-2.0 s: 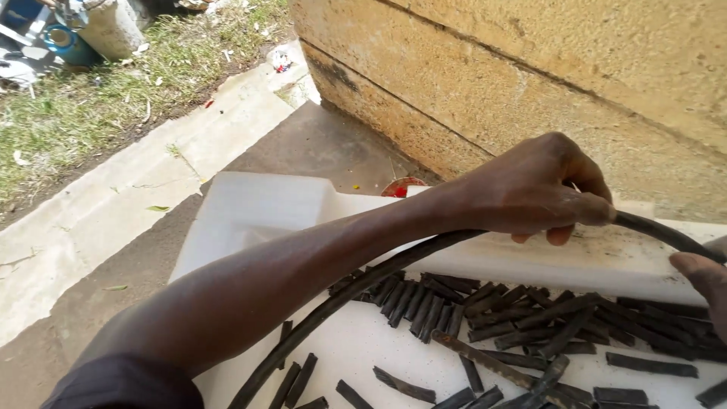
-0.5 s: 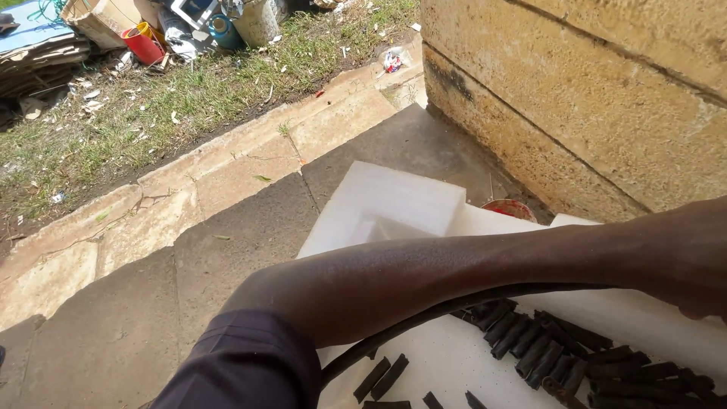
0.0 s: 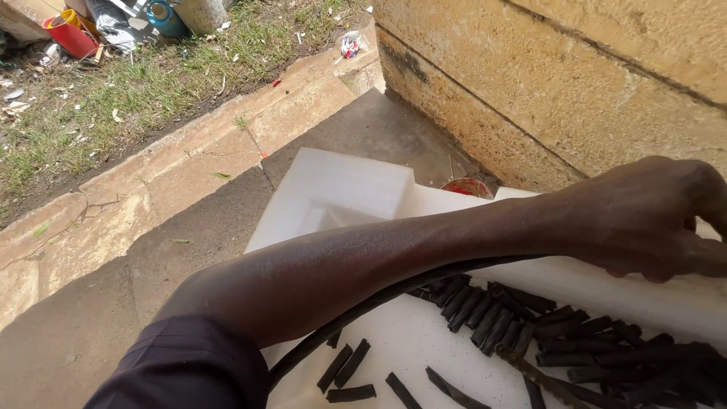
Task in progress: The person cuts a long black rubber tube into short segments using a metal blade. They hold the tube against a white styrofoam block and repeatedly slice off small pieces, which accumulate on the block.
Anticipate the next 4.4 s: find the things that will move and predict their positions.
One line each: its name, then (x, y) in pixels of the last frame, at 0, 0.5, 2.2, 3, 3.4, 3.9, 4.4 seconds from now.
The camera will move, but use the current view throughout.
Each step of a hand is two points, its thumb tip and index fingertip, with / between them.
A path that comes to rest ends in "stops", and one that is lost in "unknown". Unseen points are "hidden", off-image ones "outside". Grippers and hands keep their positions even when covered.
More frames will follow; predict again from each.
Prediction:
long black rubber tube: (437, 274) (328, 334) (444, 322) (472, 322) (479, 322) (462, 324) (465, 322)
metal hacksaw blade: (591, 395) (591, 395) outside outside outside outside outside

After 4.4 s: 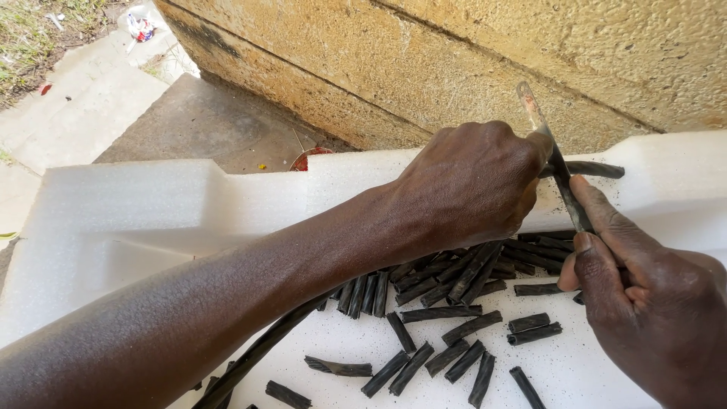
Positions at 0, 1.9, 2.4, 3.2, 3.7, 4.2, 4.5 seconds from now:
long black rubber tube: (309, 307) (261, 345) (318, 305) (327, 309) (344, 303) stops
metal hacksaw blade: (602, 256) (599, 225) (631, 277) (599, 246) (642, 284) (628, 274) (597, 239)
left hand: (525, 176)/(532, 141) (530, 182)/(523, 194) (524, 176)/(526, 182) (540, 183)/(529, 202) (532, 183)/(534, 194) (530, 178)/(533, 191) (536, 187)/(530, 196)
right hand: (590, 239)/(578, 173) (583, 198)/(547, 161) (617, 267)/(600, 203) (571, 205)/(542, 165) (613, 264)/(596, 206) (594, 257)/(582, 201) (571, 212)/(552, 162)

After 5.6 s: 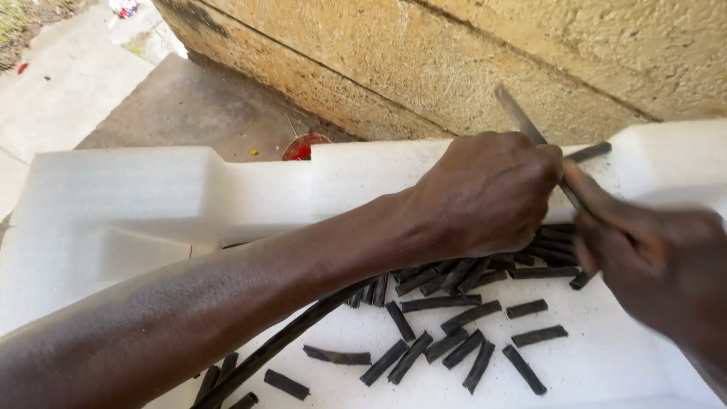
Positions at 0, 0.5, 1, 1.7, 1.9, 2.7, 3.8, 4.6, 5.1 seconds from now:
long black rubber tube: (335, 299) (340, 291) (313, 283) (553, 164) (289, 300) (328, 303) (321, 300) (271, 335) (307, 318)
metal hacksaw blade: (608, 239) (639, 286) (613, 253) (624, 246) (611, 246) (615, 272) (636, 280) (640, 290) (647, 300)
left hand: (527, 183)/(537, 189) (532, 181)/(534, 186) (527, 176)/(529, 183) (539, 173)/(522, 168) (528, 170)/(512, 174) (515, 163)/(515, 168) (515, 176)/(520, 172) (535, 177)/(518, 170) (529, 164)/(518, 175)
right hand: (585, 213)/(566, 168) (615, 269)/(603, 209) (581, 223)/(571, 164) (612, 230)/(614, 167) (599, 233)/(599, 167) (602, 234)/(584, 178) (613, 258)/(592, 200) (622, 264)/(602, 210) (631, 281)/(615, 219)

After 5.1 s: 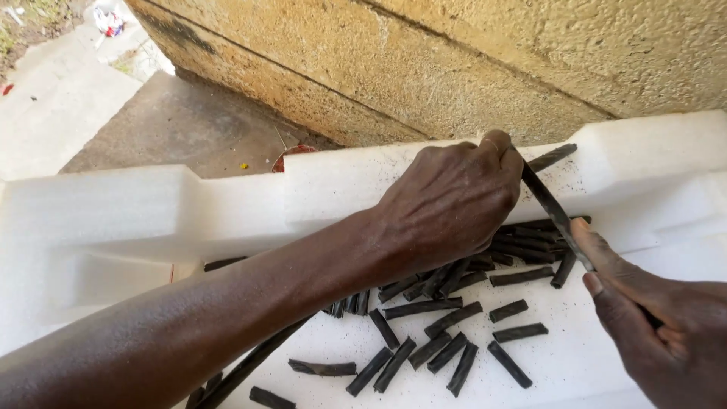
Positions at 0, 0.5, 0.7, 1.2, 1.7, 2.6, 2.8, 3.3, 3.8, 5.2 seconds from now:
long black rubber tube: (290, 329) (305, 321) (277, 330) (298, 322) (300, 321) (290, 313) (302, 311) (322, 280) (306, 308) (355, 291)
metal hacksaw blade: (613, 295) (600, 296) (600, 279) (620, 297) (616, 294) (588, 278) (581, 272) (596, 255) (604, 281) (585, 259)
left hand: (499, 170)/(490, 180) (496, 163)/(485, 179) (508, 177)/(488, 184) (503, 174)/(490, 185) (491, 168)/(486, 178) (495, 166)/(485, 156) (508, 176)/(492, 175) (506, 144)/(471, 171) (510, 166)/(494, 181) (510, 146)/(496, 176)
right hand: (598, 278)/(580, 219) (590, 273)/(570, 219) (580, 259)/(557, 207) (614, 292)/(587, 228) (597, 273)/(571, 214) (547, 234)/(525, 181) (562, 254)/(549, 199) (568, 216)/(558, 156) (586, 241)/(565, 177) (570, 237)/(563, 180)

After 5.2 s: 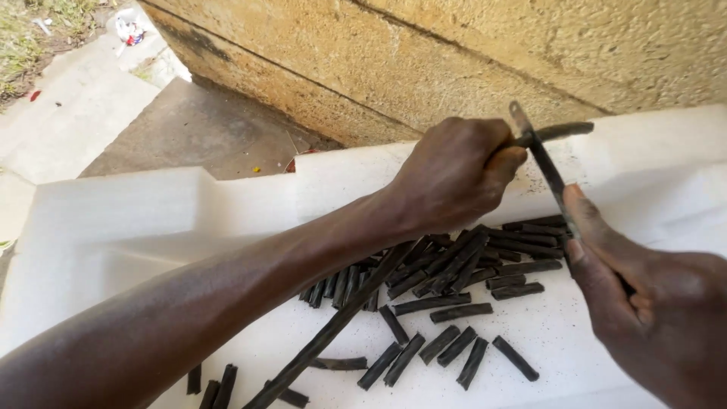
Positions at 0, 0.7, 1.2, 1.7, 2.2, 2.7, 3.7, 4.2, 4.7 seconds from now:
long black rubber tube: (363, 292) (370, 278) (368, 250) (387, 247) (375, 260) (365, 260) (363, 263) (398, 282) (404, 287)
metal hacksaw blade: (593, 264) (616, 346) (543, 343) (543, 343) (543, 343) (543, 343) (566, 273) (581, 227) (544, 257)
left hand: (519, 152)/(505, 182) (523, 133)/(518, 153) (508, 113)/(512, 142) (516, 109)/(515, 129) (503, 135)/(510, 128) (501, 148)/(516, 140) (488, 132)/(503, 119) (481, 172)/(480, 212) (475, 180)/(469, 215)
right hand: (578, 243)/(572, 186) (618, 394)/(583, 329) (548, 146)/(562, 99) (530, 184)/(523, 138) (561, 171)/(558, 131) (536, 277)/(528, 274) unknown

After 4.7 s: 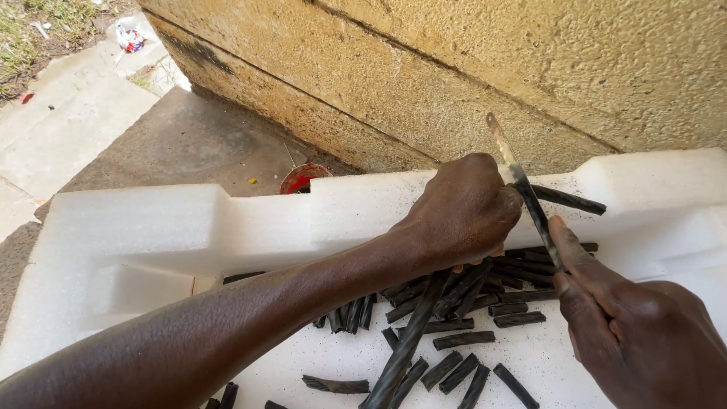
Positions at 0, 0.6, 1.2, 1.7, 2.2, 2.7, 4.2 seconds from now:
long black rubber tube: (423, 312) (412, 320) (406, 323) (406, 328) (413, 328) (374, 298) (359, 298)
metal hacksaw blade: (570, 290) (570, 289) (576, 272) (571, 273) (632, 352) (579, 344) (551, 297)
left hand: (495, 208)/(487, 242) (497, 199)/(477, 209) (504, 199)/(504, 200) (498, 197)/(505, 218) (501, 201)/(493, 223) (524, 179)/(520, 204) (540, 196)/(536, 209)
right hand: (570, 289)/(551, 212) (565, 283)/(546, 217) (549, 242)/(522, 179) (547, 247)/(528, 183) (650, 391)/(623, 305) (610, 322)/(598, 283) (537, 212)/(562, 204)

